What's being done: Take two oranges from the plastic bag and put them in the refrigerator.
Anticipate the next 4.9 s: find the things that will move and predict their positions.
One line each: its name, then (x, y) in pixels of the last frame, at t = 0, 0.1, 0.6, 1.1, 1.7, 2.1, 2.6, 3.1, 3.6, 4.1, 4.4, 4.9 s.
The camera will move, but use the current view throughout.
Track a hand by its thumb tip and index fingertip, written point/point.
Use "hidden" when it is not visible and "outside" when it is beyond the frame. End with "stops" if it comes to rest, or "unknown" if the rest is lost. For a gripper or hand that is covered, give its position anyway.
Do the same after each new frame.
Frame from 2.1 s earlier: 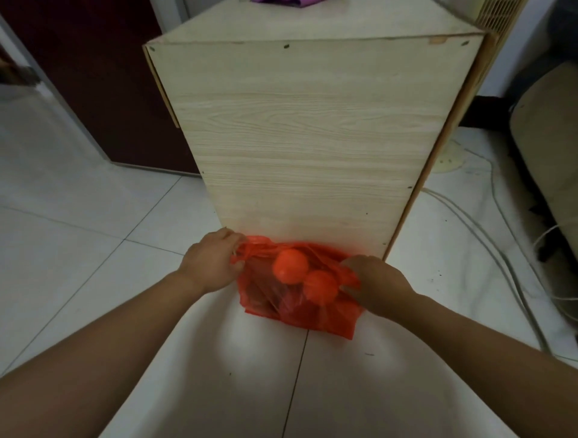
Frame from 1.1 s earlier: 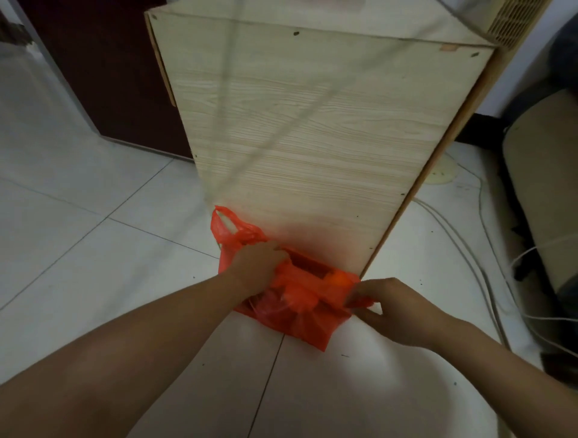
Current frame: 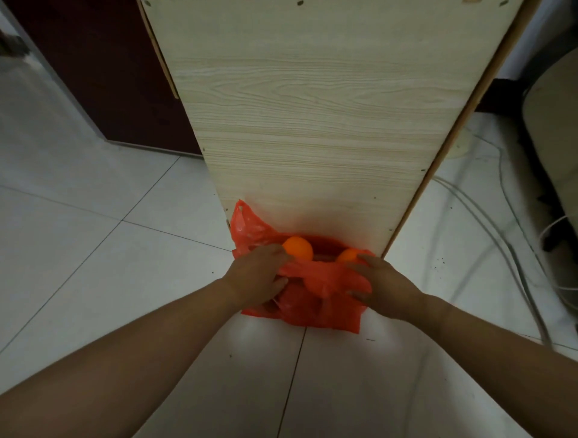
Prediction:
red plastic bag: (303, 284) (304, 284) (299, 292) (309, 298) (314, 315) (313, 325) (327, 355) (335, 356) (332, 349) (333, 355) (337, 355) (338, 357)
orange: (296, 250) (296, 250) (296, 250) (296, 250) (296, 250) (296, 250) (296, 250) (349, 305) (352, 273) (350, 278) (319, 303) (327, 307)
large orange: (350, 259) (350, 259) (350, 259) (350, 259) (350, 259) (350, 259) (350, 259) (350, 259) (350, 259) (350, 259) (350, 259) (386, 326)
left hand: (288, 276)/(297, 250) (283, 282)/(294, 253) (280, 321)/(292, 306) (290, 266)/(297, 249) (278, 341)/(278, 308) (277, 369)/(284, 324) (312, 307)/(313, 286) (307, 330)/(311, 303) (301, 293)/(305, 259) (342, 297)/(336, 244) (314, 322)/(311, 269) (321, 326)/(312, 279)
right hand: (346, 292)/(343, 259) (341, 289)/(338, 256) (333, 300)/(329, 270) (344, 314)/(337, 287) (362, 333)/(353, 309) (340, 317)/(332, 283) (362, 367)/(344, 326) (342, 295)/(336, 271) (346, 281)/(346, 248) (349, 281)/(350, 249) (370, 320)/(363, 292) (380, 349)/(374, 305)

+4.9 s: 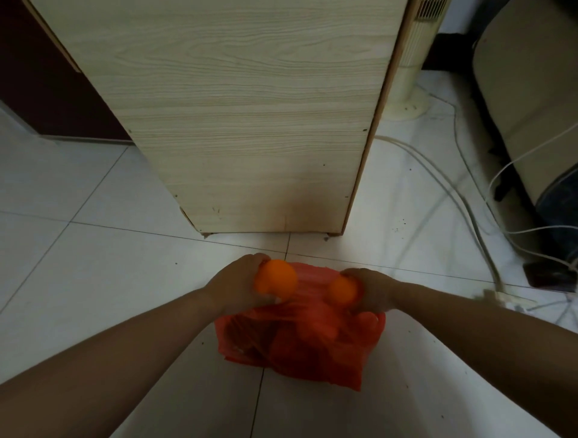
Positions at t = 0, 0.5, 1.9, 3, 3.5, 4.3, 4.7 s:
orange: (276, 281) (270, 271) (248, 240) (252, 204) hidden hidden hidden
large orange: (343, 291) (310, 274) (300, 224) (320, 250) hidden hidden hidden
left hand: (283, 300)/(272, 255) (280, 290)/(268, 245) (262, 243)/(252, 209) (270, 240)/(248, 217) unknown
right hand: (346, 313)/(339, 272) (341, 263)/(335, 235) (304, 220)/(306, 198) (313, 265)/(317, 224) unknown

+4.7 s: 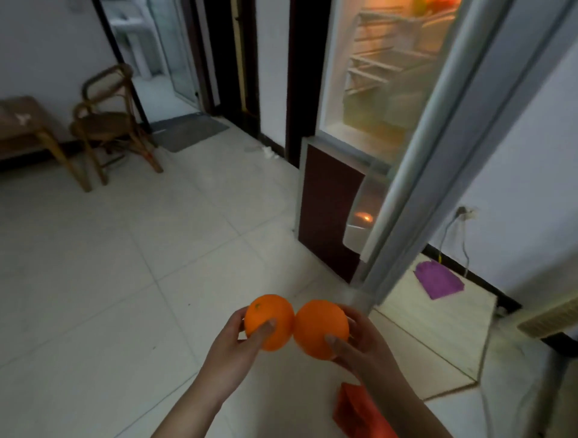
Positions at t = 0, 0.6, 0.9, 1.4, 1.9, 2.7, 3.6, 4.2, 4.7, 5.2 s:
orange: (269, 321) (164, 256) (196, 181) (257, 100) (324, 47) outside (414, 3) stops
large orange: (322, 329) (206, 250) (230, 178) (282, 106) (338, 55) outside (437, 8) (435, 6) stops
left hand: (275, 315)/(260, 304) (159, 245)/(150, 240) (195, 168)/(186, 166) (262, 93)/(251, 86) (323, 44)/(320, 34) outside (413, 5)/outside stops
right hand: (324, 348)/(328, 309) (197, 248)/(210, 232) (228, 169)/(235, 165) (282, 94)/(288, 94) (330, 40)/(345, 44) outside (422, 7)/outside (422, 6)/outside stops

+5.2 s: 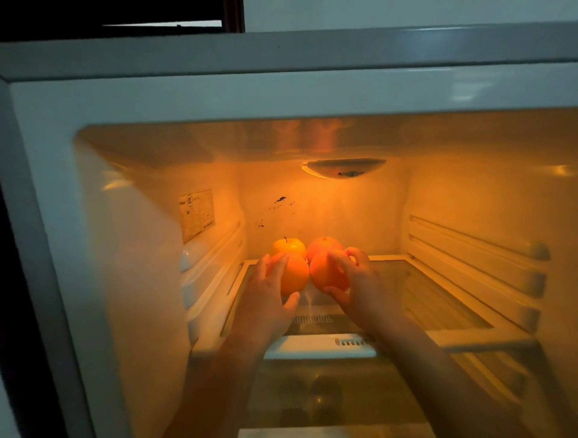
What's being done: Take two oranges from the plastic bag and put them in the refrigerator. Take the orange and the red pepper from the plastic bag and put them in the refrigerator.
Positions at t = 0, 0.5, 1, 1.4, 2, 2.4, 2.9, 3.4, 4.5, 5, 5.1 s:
left hand: (300, 290)/(288, 247) (294, 299)/(284, 262) outside/(271, 382) outside unknown
right hand: (324, 285)/(326, 246) (344, 303)/(364, 265) (331, 430)/(357, 378) unknown

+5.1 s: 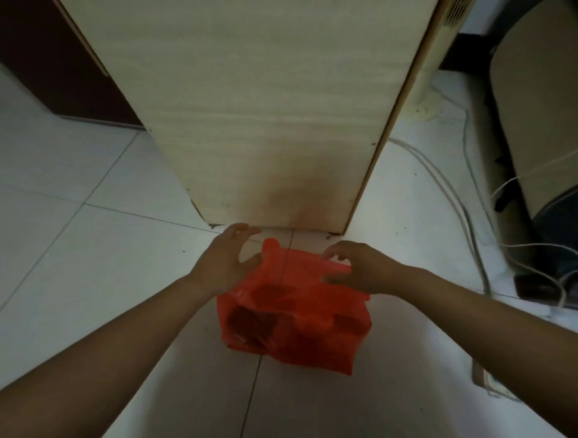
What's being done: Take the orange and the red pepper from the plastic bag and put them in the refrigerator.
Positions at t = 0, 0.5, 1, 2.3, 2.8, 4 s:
red plastic bag: (294, 312) (294, 320) (294, 307) (306, 301) (309, 319) (311, 324)
small orange: (321, 301) (321, 301) (321, 301) (321, 301) (321, 301) (308, 263)
left hand: (266, 254)/(262, 229) (275, 309)/(275, 264) (262, 333)/(269, 282) (305, 317)/(311, 289) (301, 329)/(304, 321) (304, 258)/(301, 254)
right hand: (319, 280)/(318, 259) (313, 312)/(307, 269) (311, 326)/(302, 281) (340, 275)/(335, 242) (335, 296)/(334, 276) (312, 279)/(314, 235)

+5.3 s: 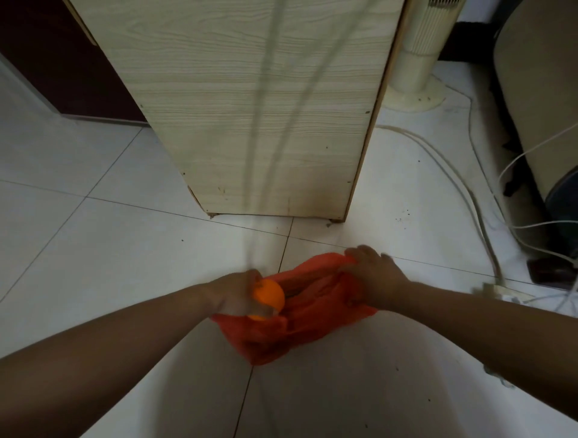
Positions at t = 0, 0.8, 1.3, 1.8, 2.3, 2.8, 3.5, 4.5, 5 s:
red plastic bag: (298, 307) (317, 312) (328, 303) (322, 310) (325, 321) (340, 309) (360, 312) (346, 328) (340, 322)
small orange: (266, 299) (277, 311) (282, 294) (280, 291) (274, 278) (280, 281) (311, 280) (297, 312) (296, 301)
left hand: (276, 312)/(266, 279) (280, 337)/(284, 288) (288, 319)/(287, 270) (285, 315)/(284, 268) (280, 300)/(281, 251) (286, 302)/(288, 252) (317, 309)/(322, 253) (301, 333)/(304, 289) (300, 323)/(303, 276)
right hand: (345, 294)/(332, 262) (370, 330)/(345, 295) (345, 268)/(358, 249) (336, 295)/(339, 259) (319, 274)/(313, 250) (371, 337)/(361, 317) (368, 289)/(354, 266) (344, 284)/(341, 271) (339, 313)/(324, 276)

